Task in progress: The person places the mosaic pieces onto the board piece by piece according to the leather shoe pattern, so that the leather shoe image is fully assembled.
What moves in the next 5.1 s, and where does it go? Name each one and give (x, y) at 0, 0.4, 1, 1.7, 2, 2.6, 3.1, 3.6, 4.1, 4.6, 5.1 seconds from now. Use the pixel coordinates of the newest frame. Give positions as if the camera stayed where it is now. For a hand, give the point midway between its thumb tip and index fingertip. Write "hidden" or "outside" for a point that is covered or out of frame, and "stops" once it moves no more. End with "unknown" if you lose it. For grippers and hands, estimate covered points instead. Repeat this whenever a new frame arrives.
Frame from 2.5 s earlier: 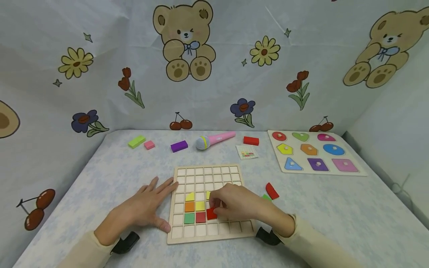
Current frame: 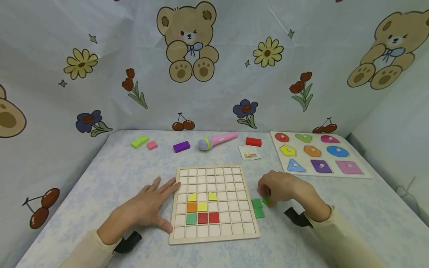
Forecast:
light green square tile: (266, 201) (266, 201) (238, 197) (225, 213) (225, 215) stops
right hand: (269, 204) (270, 204) (242, 199) (229, 213) (229, 214) (229, 217) (227, 220) (228, 219) (240, 212) (261, 210) (260, 208)

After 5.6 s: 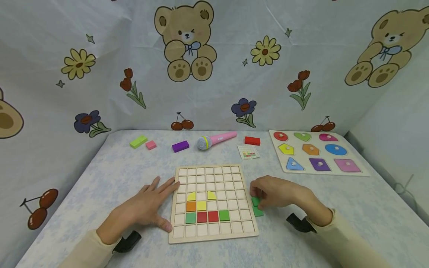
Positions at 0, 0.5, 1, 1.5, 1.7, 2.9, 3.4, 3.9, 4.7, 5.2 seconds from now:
green square tile: (255, 201) (255, 202) (239, 208) (234, 214) stops
green square tile: (258, 211) (258, 211) (258, 211) (258, 211) (258, 211) (258, 211) (258, 211) (258, 213) (223, 201) (212, 204)
right hand: (259, 205) (259, 203) (242, 208) (236, 213) (237, 215) (275, 199) (271, 202) (264, 217) (228, 205) (216, 207)

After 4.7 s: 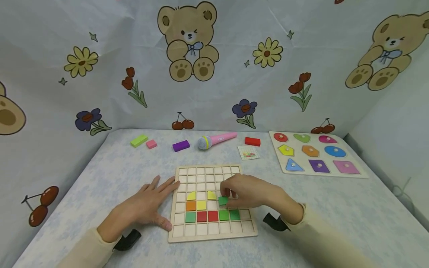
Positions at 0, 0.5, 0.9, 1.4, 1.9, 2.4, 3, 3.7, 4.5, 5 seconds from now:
green square tile: (223, 201) (212, 204) stops
red square tile: (275, 195) (275, 195) (275, 195) (274, 194) (272, 194) (274, 194) (249, 190) (222, 204) stops
right hand: (228, 205) (217, 207) (219, 210) (250, 198) (272, 198) (274, 197) (252, 192) (225, 203) (239, 190) (274, 184)

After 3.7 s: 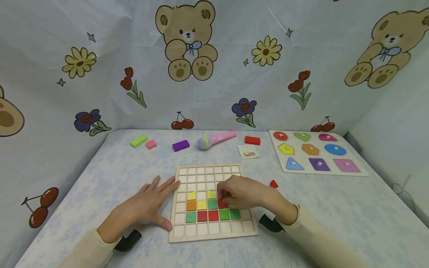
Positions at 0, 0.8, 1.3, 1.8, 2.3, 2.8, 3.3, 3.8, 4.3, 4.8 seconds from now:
red quarter-circle tile: (273, 184) (274, 185) (274, 186) (273, 187) (267, 183) (262, 180) (242, 185) (238, 193) (237, 199) (237, 201)
right hand: (225, 202) (239, 190) (274, 183) (273, 186) (272, 188) (264, 181) (244, 187) (239, 194) (237, 198) (236, 199)

